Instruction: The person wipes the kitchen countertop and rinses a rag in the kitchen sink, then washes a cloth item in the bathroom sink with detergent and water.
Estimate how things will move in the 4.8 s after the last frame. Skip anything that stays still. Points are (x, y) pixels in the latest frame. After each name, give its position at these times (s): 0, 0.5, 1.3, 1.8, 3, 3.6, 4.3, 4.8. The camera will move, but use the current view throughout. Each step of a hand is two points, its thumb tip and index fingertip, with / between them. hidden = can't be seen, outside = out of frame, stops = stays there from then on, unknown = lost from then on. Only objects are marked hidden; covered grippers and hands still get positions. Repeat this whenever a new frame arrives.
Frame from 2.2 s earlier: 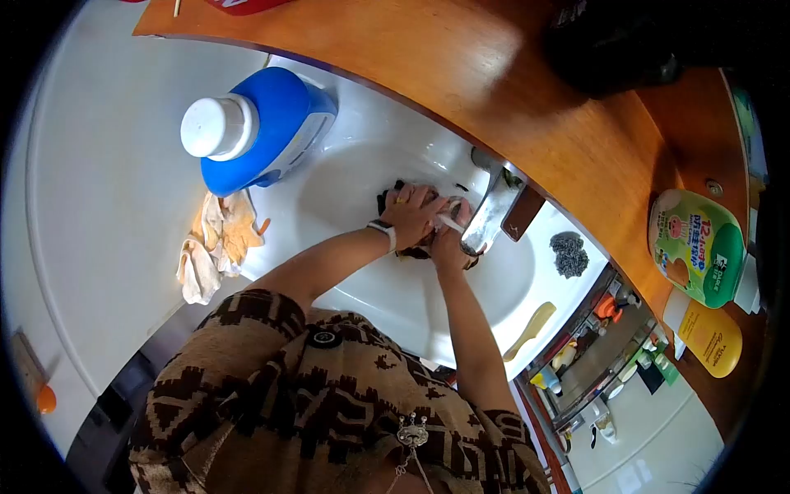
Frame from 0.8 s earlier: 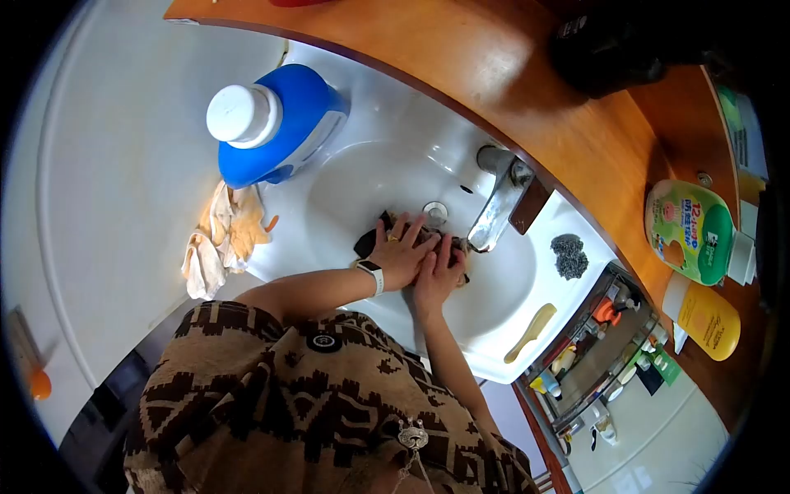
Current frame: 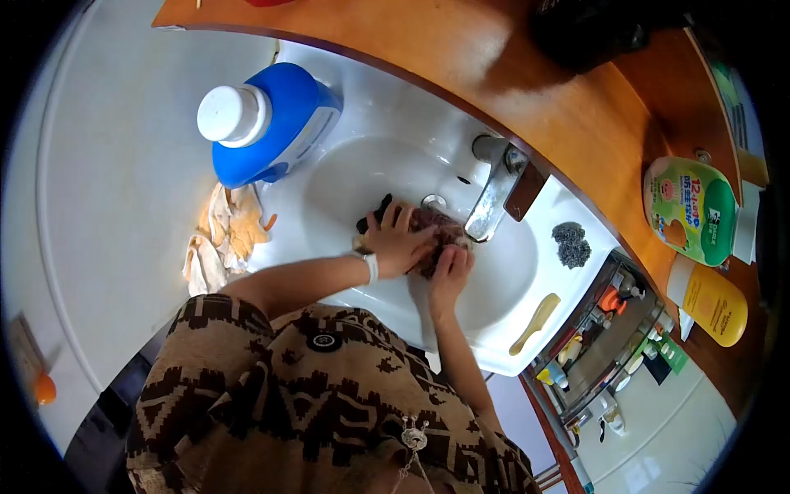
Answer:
maroon plaid cloth with beige ruffle: (426, 232) (425, 238) (426, 241) (433, 236) (455, 254) stops
blue detergent bottle: (278, 125) (278, 125) (278, 125) (278, 125) (281, 208) (329, 285) (368, 279) (353, 263)
white detergent bottle cap: (230, 115) (230, 115) (230, 115) (230, 115) (308, 226) (394, 354) (516, 365) (510, 321)
left hand: (424, 249)/(429, 231) (440, 209)/(447, 200) (437, 210)/(439, 198) (389, 231)/(394, 197) (248, 257)/(239, 244) (291, 328)/(301, 312) (335, 346)/(344, 332) (338, 328)/(335, 313)
right hand: (444, 250)/(448, 238) (448, 210)/(452, 207) (441, 224)/(464, 212) (489, 256)/(503, 233) (256, 271)/(328, 252) (390, 410)/(418, 384) (523, 403)/(527, 414) (503, 332)/(520, 321)

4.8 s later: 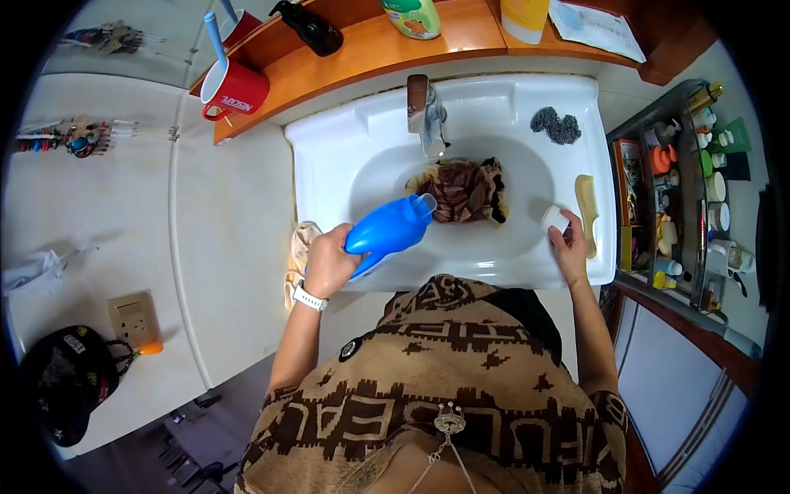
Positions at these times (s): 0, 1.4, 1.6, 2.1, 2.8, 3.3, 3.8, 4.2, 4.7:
blue detergent bottle: (388, 230) (375, 222) (367, 221) (396, 229) (398, 233) (371, 229) (402, 232) (410, 234) (398, 235)
white detergent bottle cap: (555, 221) (559, 218) (560, 217) (559, 218) (560, 217) (560, 218) (463, 203) (437, 214) (390, 224)
left hand: (367, 248)/(359, 237) (356, 245)/(346, 230) (350, 245)/(340, 231) (375, 252)/(369, 237) (380, 253)/(375, 238) (355, 255)/(347, 243) (370, 260)/(366, 244) (375, 265)/(373, 245) (366, 256)/(360, 238)
right hand: (550, 229)/(559, 211) (557, 225)/(567, 212) (558, 224)/(569, 211) (558, 224)/(569, 212) (557, 226)/(568, 213) (559, 224)/(569, 211) (480, 220)/(461, 181) (437, 234)/(434, 175) (419, 243)/(375, 198)

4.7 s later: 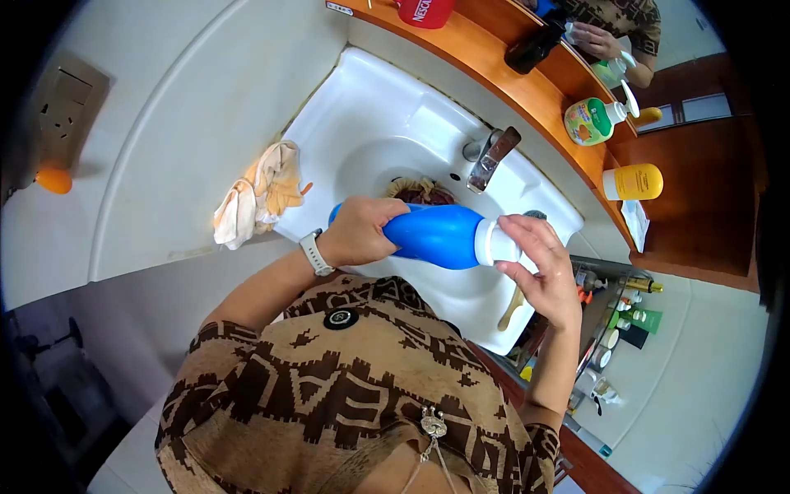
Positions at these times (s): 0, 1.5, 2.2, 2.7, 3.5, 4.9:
maroon plaid cloth with beige ruffle: (421, 193) (421, 193) (421, 193) (422, 216) (411, 228) (401, 246)
blue detergent bottle: (428, 235) (410, 199) (405, 196) (357, 108) (340, 104) (340, 104)
white detergent bottle cap: (496, 242) (474, 195) (464, 185) (397, 70) (347, 70) (347, 70)
left hand: (404, 236)/(413, 218) (382, 211)/(384, 206) (383, 209)/(384, 192) (344, 127)/(335, 114) (386, 219)/(379, 183) (431, 223)/(431, 207)
right hand: (496, 268)/(507, 218) (475, 182)/(494, 187) (463, 201)/(473, 163) (457, 225)/(458, 218) (469, 203)/(469, 214) (448, 211)/(459, 204)

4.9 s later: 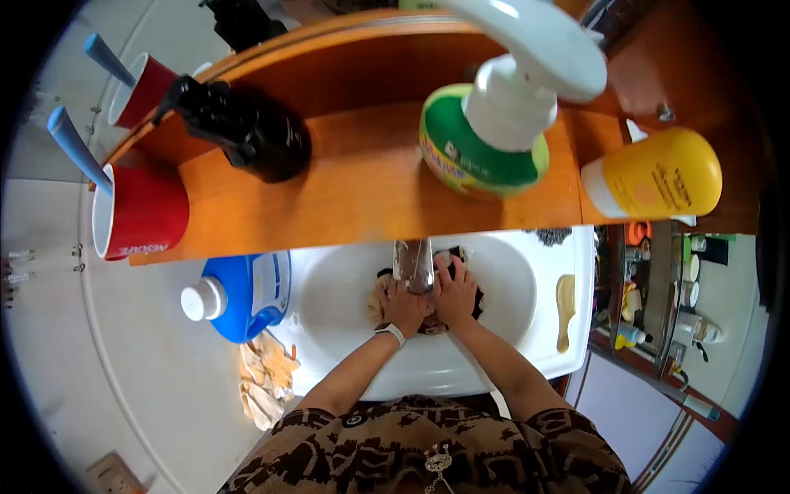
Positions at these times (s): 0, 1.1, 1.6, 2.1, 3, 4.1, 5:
maroon plaid cloth with beige ruffle: (428, 303) (424, 298) (401, 294) (417, 292) (413, 297) stops
left hand: (426, 296)/(417, 276) (419, 261)/(415, 251) (418, 308)/(411, 285) (406, 252)/(407, 256) (407, 253)/(403, 259) (414, 318)/(405, 296) (411, 316)/(400, 296)
right hand: (433, 278)/(441, 260) (426, 261)/(433, 257) (411, 308)/(413, 284) (417, 251)/(416, 257) (421, 253)/(420, 259) (415, 314)/(419, 292) (409, 312)/(415, 295)

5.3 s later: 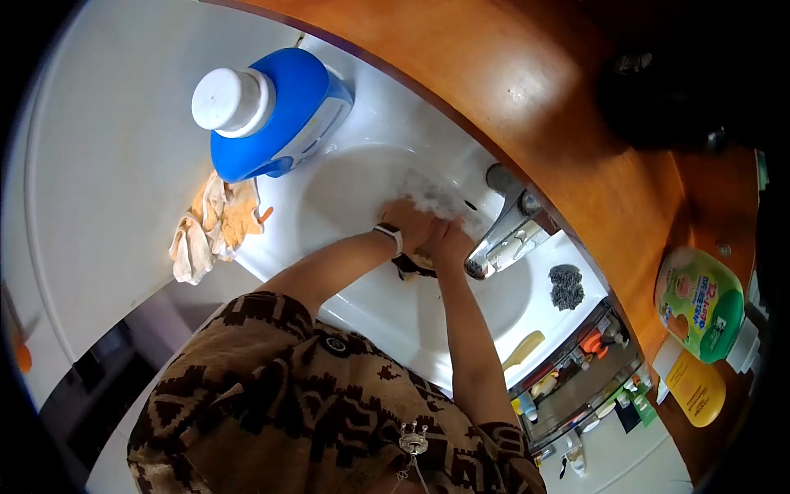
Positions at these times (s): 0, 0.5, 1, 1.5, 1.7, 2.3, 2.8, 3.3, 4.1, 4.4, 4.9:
maroon plaid cloth with beige ruffle: (420, 259) (430, 251) (415, 259) (412, 252) (414, 238) (422, 265) (419, 259) (414, 236) (422, 251) (431, 260) (402, 269)
left hand: (431, 228)/(436, 209) (451, 217)/(441, 216) (436, 225)/(434, 216) (422, 270)/(431, 248) (420, 257)/(431, 236) (430, 243)/(429, 235) (438, 226)/(441, 211) (414, 265)/(423, 236) (402, 227)/(401, 206) (398, 223)/(401, 217) (364, 213)/(366, 204)
right hand: (440, 217)/(445, 211) (478, 236)/(474, 224) (442, 224)/(450, 212) (427, 272)/(444, 255) (426, 253)/(439, 234) (458, 249)/(449, 245) (440, 223)/(443, 222) (416, 262)/(431, 242) (448, 245)/(451, 240) (480, 274)/(478, 268) (464, 301)/(463, 304)

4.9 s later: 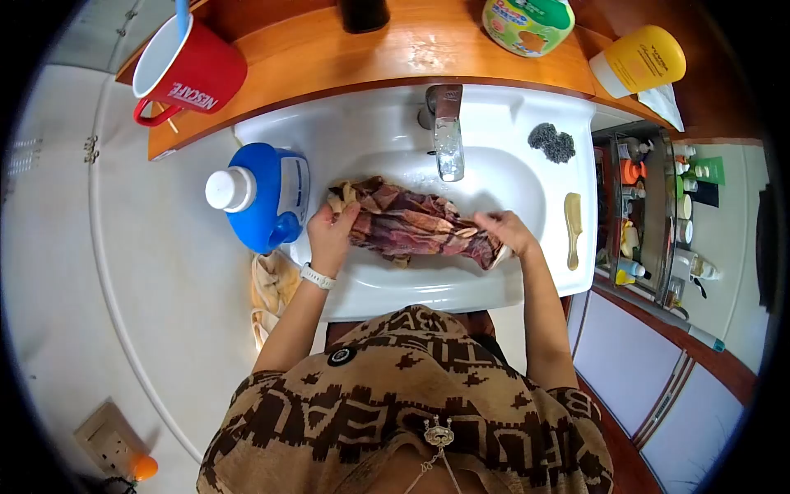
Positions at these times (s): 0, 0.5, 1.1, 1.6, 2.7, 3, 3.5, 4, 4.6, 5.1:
maroon plaid cloth with beige ruffle: (415, 225) (442, 216) (413, 200) (429, 208) (423, 196) (430, 194) (409, 194) (418, 195) (410, 199) (431, 219)
left hand: (354, 204)/(354, 202) (394, 228)/(394, 217) (419, 256)/(428, 243) (355, 253)/(354, 244) (413, 189)/(434, 192) (422, 190)/(438, 194) (419, 197)/(432, 193) (414, 191)/(431, 188) (400, 193)/(424, 193) (396, 171)/(400, 181)
right hand: (478, 212)/(489, 220) (480, 237)/(485, 221) (480, 191)/(492, 187) (504, 190)/(522, 178) (409, 230)/(413, 225) (471, 174)/(478, 165) (426, 194)/(430, 188) (401, 239)/(394, 220) (390, 240)/(388, 225) (463, 169)/(458, 172)

